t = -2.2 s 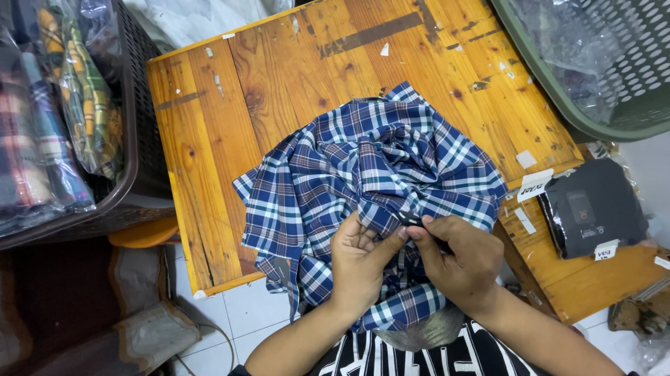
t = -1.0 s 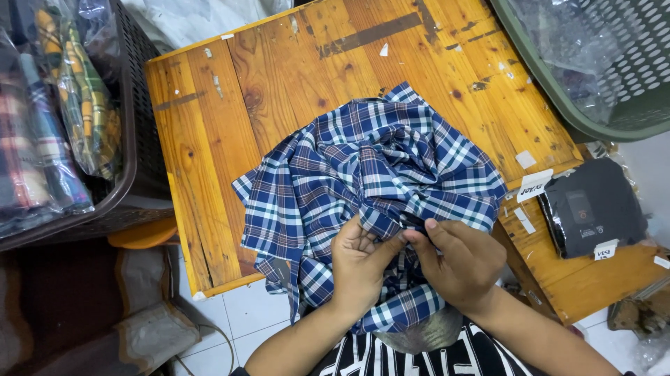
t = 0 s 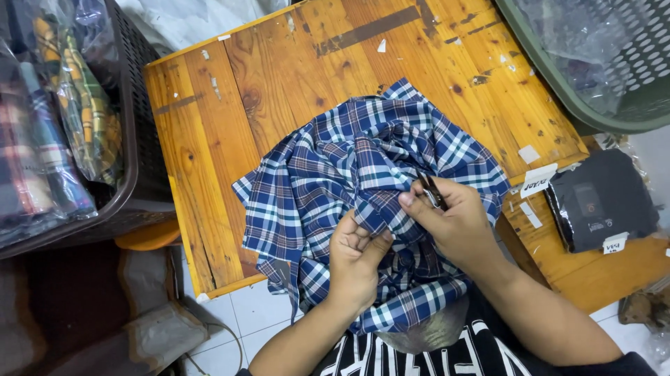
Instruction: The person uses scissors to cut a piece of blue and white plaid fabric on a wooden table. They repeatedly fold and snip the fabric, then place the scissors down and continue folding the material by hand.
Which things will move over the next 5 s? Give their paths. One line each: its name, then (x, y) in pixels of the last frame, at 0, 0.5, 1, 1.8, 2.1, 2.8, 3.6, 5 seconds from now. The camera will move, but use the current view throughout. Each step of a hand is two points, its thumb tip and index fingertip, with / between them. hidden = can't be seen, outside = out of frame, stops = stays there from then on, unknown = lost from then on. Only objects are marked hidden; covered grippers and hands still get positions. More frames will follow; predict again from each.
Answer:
blue and white plaid shirt: (368, 198) (369, 198) (370, 202) (374, 208) stops
small thread snips: (433, 194) (420, 179) (407, 186) (455, 206) (438, 217) (435, 235) (427, 230) (430, 230)
left hand: (392, 231)/(383, 207) (397, 230)/(379, 205) (394, 235)/(385, 202) (388, 226)/(352, 200) (392, 232)/(364, 205) (392, 232)/(362, 205) (397, 236)/(369, 213) (397, 234)/(371, 204)
right hand: (401, 198)/(418, 216) (391, 198)/(395, 163) (375, 190)/(375, 178) (418, 203)/(421, 208) (398, 228)/(397, 202) (435, 250)/(428, 236) (417, 238)/(422, 222) (416, 234)/(423, 221)

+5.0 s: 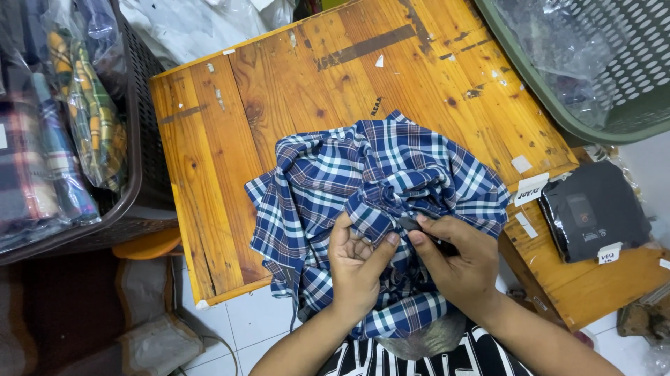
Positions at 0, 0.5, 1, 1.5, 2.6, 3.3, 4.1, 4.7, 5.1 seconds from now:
small thread snips: (426, 233) (424, 229) (425, 233) (419, 239) (417, 235) (415, 231) stops
left hand: (394, 238)/(369, 209) (394, 237)/(370, 209) (393, 238)/(367, 210) (386, 241)/(354, 211) (391, 242)/(364, 213) (391, 242)/(366, 222) (390, 242)/(369, 220) (395, 243)/(379, 221) (396, 242)/(382, 222)

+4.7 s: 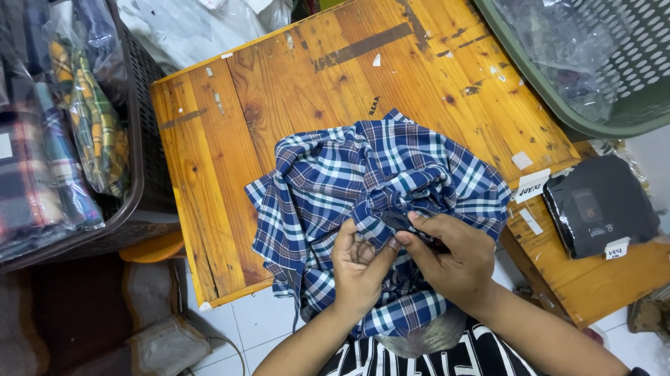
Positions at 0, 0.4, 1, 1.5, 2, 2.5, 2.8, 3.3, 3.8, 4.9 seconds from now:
blue and white plaid shirt: (374, 215) (374, 215) (377, 216) (379, 223) (375, 226) (366, 240) (364, 241) (352, 251) (346, 261) (347, 250)
small thread snips: (411, 230) (411, 231) (412, 232) (585, 212) (439, 219) (436, 220) (446, 229) (368, 192) (395, 157) (416, 146)
left hand: (394, 244)/(378, 222) (396, 243)/(381, 223) (398, 246)/(384, 225) (381, 249)/(356, 209) (367, 262)/(354, 224) (364, 276)/(344, 233) (356, 284)/(341, 231) (328, 282)/(330, 232) (329, 274)/(323, 265) (332, 254)/(323, 254)
right hand: (401, 237)/(412, 222) (401, 240)/(412, 225) (400, 240)/(404, 227) (625, 242)/(561, 209) (391, 237)/(422, 238) (384, 238)/(410, 244) (384, 235)/(411, 250) (338, 223)/(360, 215) (355, 198)/(387, 188) (372, 197)/(402, 175)

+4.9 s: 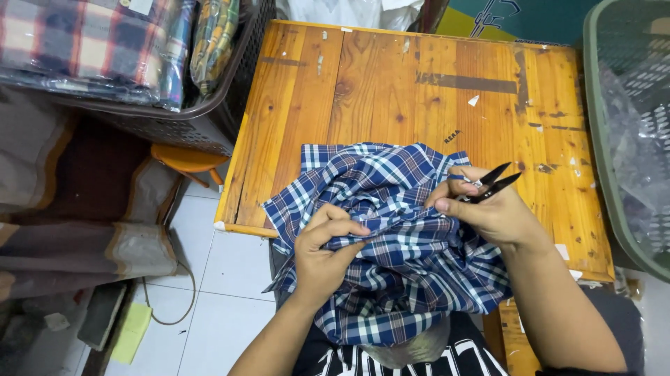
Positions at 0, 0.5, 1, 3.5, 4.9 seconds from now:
blue and white plaid shirt: (387, 238) (389, 217) (391, 165) (395, 106) (383, 188)
small thread snips: (486, 186) (482, 156) (460, 101) (471, 73) (471, 73)
large black-handled scissors: hidden hidden outside outside (476, 123)
left hand: (372, 235)/(367, 230) (381, 189)/(371, 175) (366, 124)/(365, 112) (373, 109)/(375, 100) (367, 187)/(365, 176)
right hand: (432, 206)/(471, 200) (446, 162)/(457, 148) (421, 103)/(450, 85) outside (511, 159)/(529, 134)

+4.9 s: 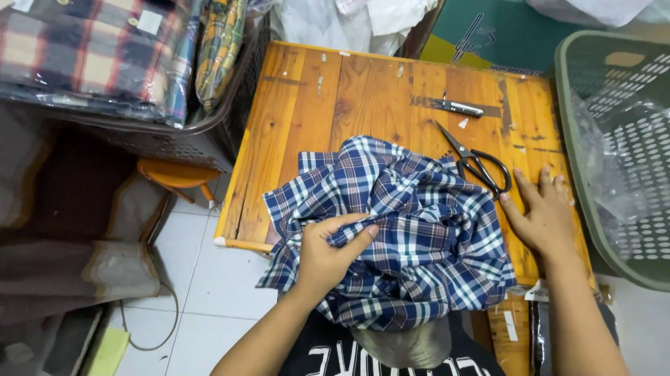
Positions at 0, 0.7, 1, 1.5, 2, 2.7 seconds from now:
blue and white plaid shirt: (389, 230) (379, 240) (382, 249) (386, 243) (387, 243) (392, 240)
left hand: (374, 229)/(371, 217) (375, 252)/(380, 233) (384, 261)/(385, 238) (399, 255)/(398, 241) (378, 251)/(379, 237) (387, 252)/(379, 221)
right hand: (503, 194)/(516, 169) (422, 253)/(430, 222) (429, 259)/(420, 233) (431, 238)/(427, 237) (431, 251)/(423, 230) (419, 240)/(423, 234)

